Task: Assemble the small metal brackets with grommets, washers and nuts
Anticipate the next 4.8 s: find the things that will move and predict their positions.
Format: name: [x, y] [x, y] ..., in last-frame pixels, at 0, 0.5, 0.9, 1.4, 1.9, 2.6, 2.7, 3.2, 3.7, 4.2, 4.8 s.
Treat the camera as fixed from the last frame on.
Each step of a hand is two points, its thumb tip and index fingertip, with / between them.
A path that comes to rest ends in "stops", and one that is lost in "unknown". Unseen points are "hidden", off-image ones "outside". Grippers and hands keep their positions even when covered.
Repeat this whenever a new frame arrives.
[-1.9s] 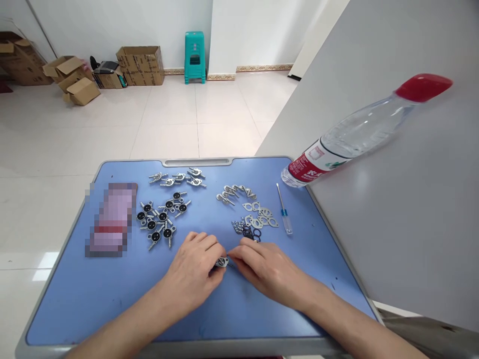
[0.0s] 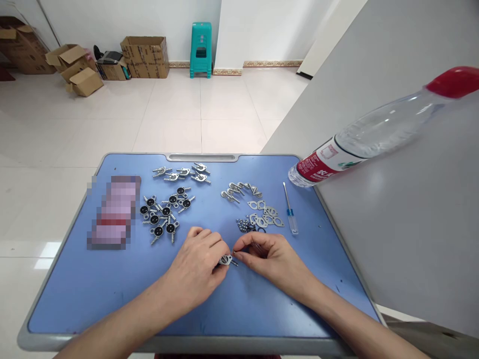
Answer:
metal bracket assembly with black grommet: [226, 260] [225, 259] [223, 258] [222, 259] [222, 258] [222, 259] [223, 258] [223, 258] [223, 258] [222, 257] [219, 249]
left hand: [221, 257]/[225, 265] [221, 256]/[223, 264] [220, 255]/[224, 262] [220, 254]/[223, 263] [220, 255]/[223, 263] [220, 256]/[223, 262] [220, 256]/[223, 262] [219, 256]/[223, 262] [219, 256]/[224, 262] [223, 256]/[227, 259] [222, 251]/[224, 253]
right hand: [236, 253]/[234, 256] [238, 255]/[235, 263] [232, 253]/[230, 261] [235, 253]/[227, 261] [235, 254]/[229, 258] [234, 255]/[229, 262] [235, 253]/[231, 261] [242, 255]/[228, 257] [240, 257]/[229, 260] [234, 258]/[236, 261] [266, 233]/[253, 207]

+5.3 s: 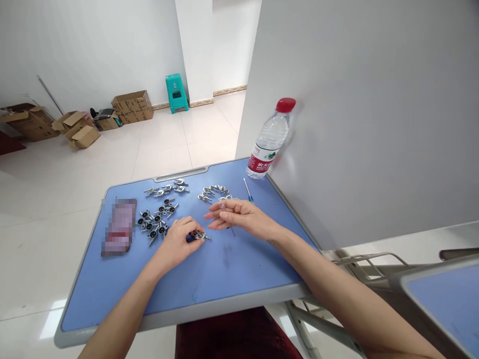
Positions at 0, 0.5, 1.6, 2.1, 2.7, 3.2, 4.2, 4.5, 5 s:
small screwdriver with clear and red handle: [228, 215] [216, 215] [204, 222] [204, 221] [206, 222] [207, 221] hidden hidden [204, 222]
right hand: [218, 217]/[209, 211] [213, 213]/[211, 212] [207, 221]/[192, 215] [206, 220]/[195, 216] [204, 220]/[196, 217] [205, 219]/[196, 216] [202, 227]/[188, 219] [206, 227]/[189, 214] [206, 221]/[193, 213]

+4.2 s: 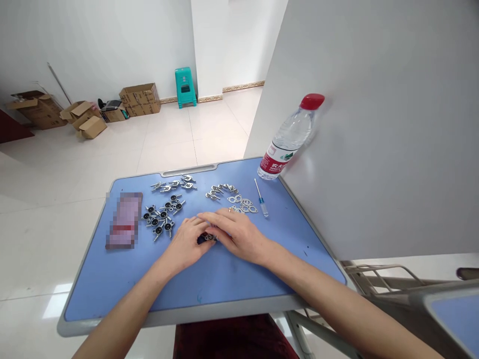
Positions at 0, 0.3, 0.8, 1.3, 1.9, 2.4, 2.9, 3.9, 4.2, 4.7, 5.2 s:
small screwdriver with clear and red handle: hidden hidden [215, 222] [215, 221] [216, 221] [219, 216] [221, 213] [222, 223] [222, 222] [224, 221] [226, 220]
right hand: [212, 227]/[198, 218] [217, 227]/[200, 212] [217, 221]/[203, 212] [217, 223]/[202, 212] [213, 220]/[207, 216] [220, 213]/[208, 197] [219, 210]/[210, 196] [217, 223]/[210, 223] [223, 221]/[211, 214] [220, 223]/[208, 212] [229, 218]/[214, 209]

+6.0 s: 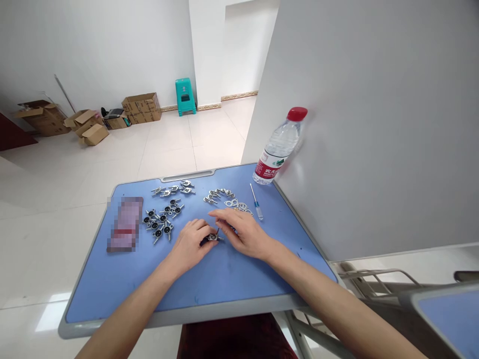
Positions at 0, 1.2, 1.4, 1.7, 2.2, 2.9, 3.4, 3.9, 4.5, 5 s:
small screwdriver with clear and red handle: [219, 223] [222, 226] [225, 224] [221, 225] [222, 223] [225, 220] [215, 227] stops
right hand: [220, 223]/[208, 217] [216, 223]/[207, 220] [218, 222]/[212, 215] [220, 222]/[206, 213] [222, 220]/[208, 211] [222, 219]/[216, 211] [216, 229]/[208, 225] [215, 234]/[203, 228] [217, 232]/[204, 223] [215, 234]/[208, 233]

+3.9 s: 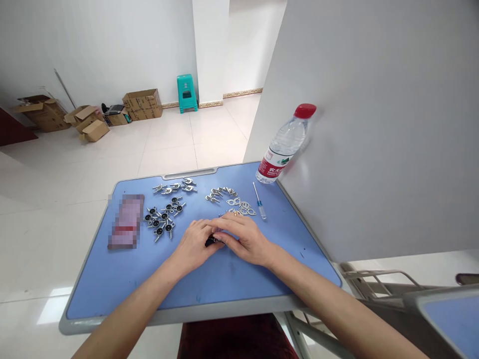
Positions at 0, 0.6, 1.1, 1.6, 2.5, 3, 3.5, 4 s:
small screwdriver with clear and red handle: [214, 228] [215, 228] [215, 228] [222, 248] [227, 225] [229, 216] [225, 220] [218, 227]
right hand: [218, 233]/[206, 227] [221, 232]/[207, 221] [219, 233]/[210, 232] [230, 244]/[221, 238] unknown

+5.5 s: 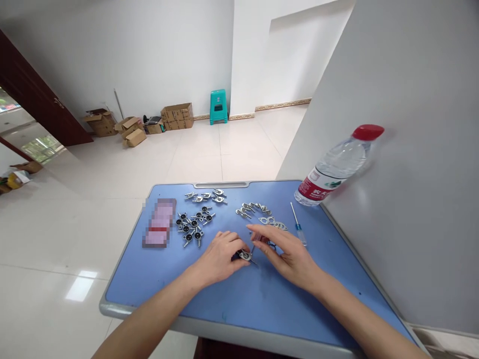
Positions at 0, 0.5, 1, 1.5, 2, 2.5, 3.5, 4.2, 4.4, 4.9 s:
small screwdriver with clear and red handle: [256, 243] [256, 240] [258, 242] [257, 242] [261, 240] [259, 240] [272, 238] [264, 237] [262, 239] [257, 241]
left hand: [249, 262]/[248, 255] [249, 258]/[247, 256] [249, 257]/[247, 257] [250, 258]/[248, 255] [249, 258]/[248, 254] [249, 257]/[247, 254] [249, 252]/[250, 251] [250, 258]/[248, 252] [249, 257]/[248, 250] [247, 254]/[247, 252]
right hand: [258, 240]/[246, 228] [259, 241]/[249, 236] [258, 242]/[253, 240] [259, 241]/[252, 238] [264, 239]/[251, 229] [259, 240]/[253, 237] [276, 227]/[271, 222] [266, 234]/[257, 229] [266, 237]/[255, 230] [262, 241]/[251, 235]

